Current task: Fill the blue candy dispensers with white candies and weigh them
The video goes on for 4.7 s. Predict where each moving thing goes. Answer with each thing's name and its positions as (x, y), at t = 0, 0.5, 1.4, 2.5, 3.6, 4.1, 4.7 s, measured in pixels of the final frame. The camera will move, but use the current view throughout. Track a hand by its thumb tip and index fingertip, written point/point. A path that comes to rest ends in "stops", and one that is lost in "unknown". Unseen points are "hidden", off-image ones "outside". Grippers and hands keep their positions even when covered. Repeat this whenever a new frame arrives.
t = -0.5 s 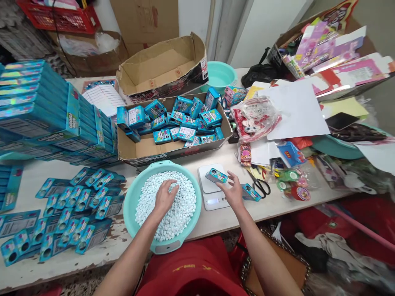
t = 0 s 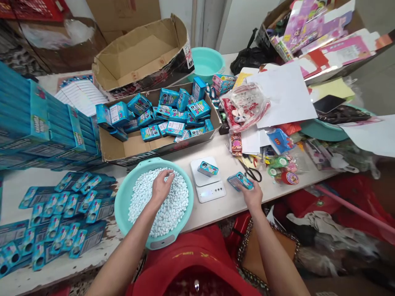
blue candy dispenser box: (208, 169) (209, 169) (102, 218) (99, 225) stops
blue candy dispenser box: (241, 182) (244, 192) (213, 172) (213, 170) (176, 196) (190, 186) (209, 172)
left hand: (173, 174)/(174, 172) (207, 170)/(205, 158) (108, 221)/(99, 222) (167, 183)/(167, 180) (148, 173)/(156, 189) (146, 171)/(153, 183) (161, 182)/(161, 180)
right hand: (237, 183)/(246, 182) (241, 192)/(249, 190) (211, 173)/(219, 166) (233, 180)/(233, 177) (171, 201)/(174, 190) (185, 192)/(190, 182) (219, 175)/(221, 168)

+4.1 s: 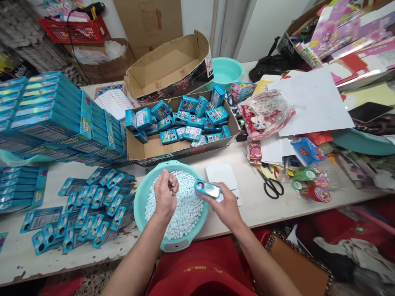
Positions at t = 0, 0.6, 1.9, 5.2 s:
blue candy dispenser box: (208, 190) (227, 177) (234, 177) hidden
left hand: (168, 170)/(174, 183) (179, 183)/(178, 182) (232, 182)/(233, 174) unknown
right hand: (204, 195)/(209, 186) (237, 181)/(240, 174) (251, 200)/(251, 198) (182, 123)/(184, 113)

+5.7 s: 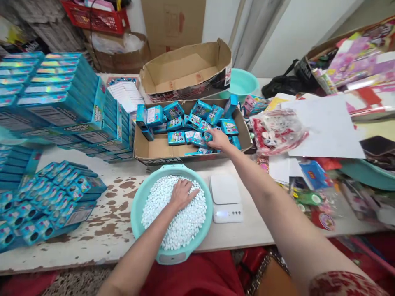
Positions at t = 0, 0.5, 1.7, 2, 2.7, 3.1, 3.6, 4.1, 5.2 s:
blue candy dispenser box: (207, 136) (213, 204) (190, 211) (188, 208) (185, 206) (186, 203) (191, 199) (225, 196) (186, 206)
left hand: (196, 189)/(193, 188) (176, 194)/(175, 197) (172, 181)/(175, 190) (175, 181)/(176, 192) (172, 180)/(173, 186) (173, 182)/(176, 185) (174, 178)/(178, 177) (188, 198)/(185, 201) (159, 177)/(164, 191)
right hand: (206, 131)/(209, 128) (212, 206)/(218, 191) (182, 217)/(186, 206) (180, 214)/(184, 203) (177, 212)/(182, 201) (177, 210)/(183, 198) (186, 208)/(192, 194) (221, 200)/(227, 190) (180, 215)/(186, 202)

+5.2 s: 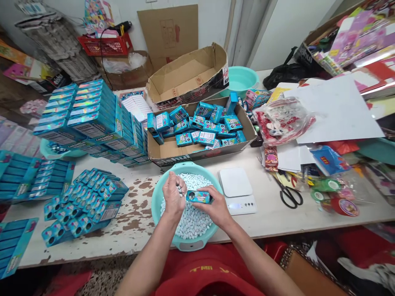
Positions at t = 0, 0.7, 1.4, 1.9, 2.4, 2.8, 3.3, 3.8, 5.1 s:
blue candy dispenser box: (199, 197) (240, 177) stops
blue candy dispenser box: hidden (209, 136) (218, 187) (220, 213) (212, 203) (199, 204) (198, 201) (196, 201) (217, 197)
left hand: (172, 171)/(178, 183) (218, 140)/(207, 128) (199, 185)/(197, 176) (196, 185)/(192, 187) unknown
right hand: (194, 204)/(197, 192) (244, 177)/(251, 170) (210, 195)/(216, 178) (216, 212)/(219, 201) (206, 206)/(209, 197) (194, 207)/(195, 197) (191, 203)/(192, 193) (190, 203)/(191, 192) (211, 201)/(215, 190)

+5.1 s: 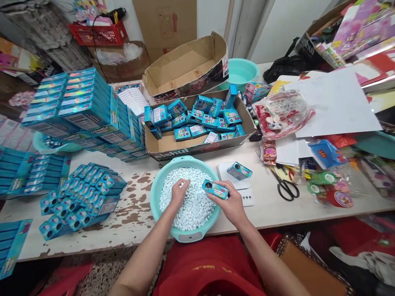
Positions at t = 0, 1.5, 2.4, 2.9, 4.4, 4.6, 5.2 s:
blue candy dispenser box: (215, 190) (195, 194) (198, 190) (209, 202) (204, 190) (197, 190) (200, 187)
left hand: (190, 180)/(188, 186) (180, 167)/(179, 174) (193, 185)/(193, 181) (188, 182)/(185, 182) (184, 165)/(186, 179) (179, 167)/(185, 178) (182, 163)/(184, 172)
right hand: (209, 194)/(213, 183) (189, 199)/(190, 187) (194, 195)/(196, 185) (206, 212)/(208, 195) (199, 193)/(203, 183) (194, 194)/(196, 185) (198, 191)/(201, 181)

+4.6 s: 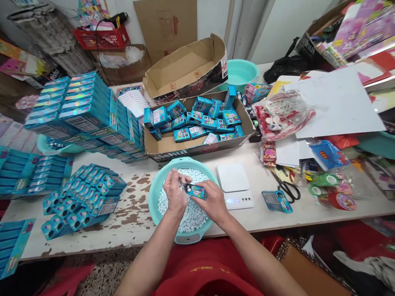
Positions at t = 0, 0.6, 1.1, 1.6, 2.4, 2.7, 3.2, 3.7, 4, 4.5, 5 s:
blue candy dispenser box: (195, 192) (198, 188) (235, 175) stops
blue candy dispenser box: (197, 132) (197, 132) (197, 132) (205, 124) (238, 205) (265, 232) (260, 217) (210, 195) (195, 194) stops
left hand: (176, 169)/(182, 179) (179, 164)/(182, 173) (205, 131)/(200, 129) (202, 120)/(200, 120) (193, 177)/(192, 174) (200, 184)/(197, 184) (188, 176)/(189, 181) (177, 174)/(179, 179) (173, 173)/(173, 176) (174, 168)/(176, 175) (176, 168)/(181, 175)
right hand: (192, 195)/(194, 186) (196, 193)/(199, 183) (237, 174)/(240, 169) (258, 183)/(263, 177) (235, 205)/(237, 196) (263, 218)/(269, 217) (250, 213)/(270, 212) (207, 201)/(210, 190) (190, 198)/(190, 188) stops

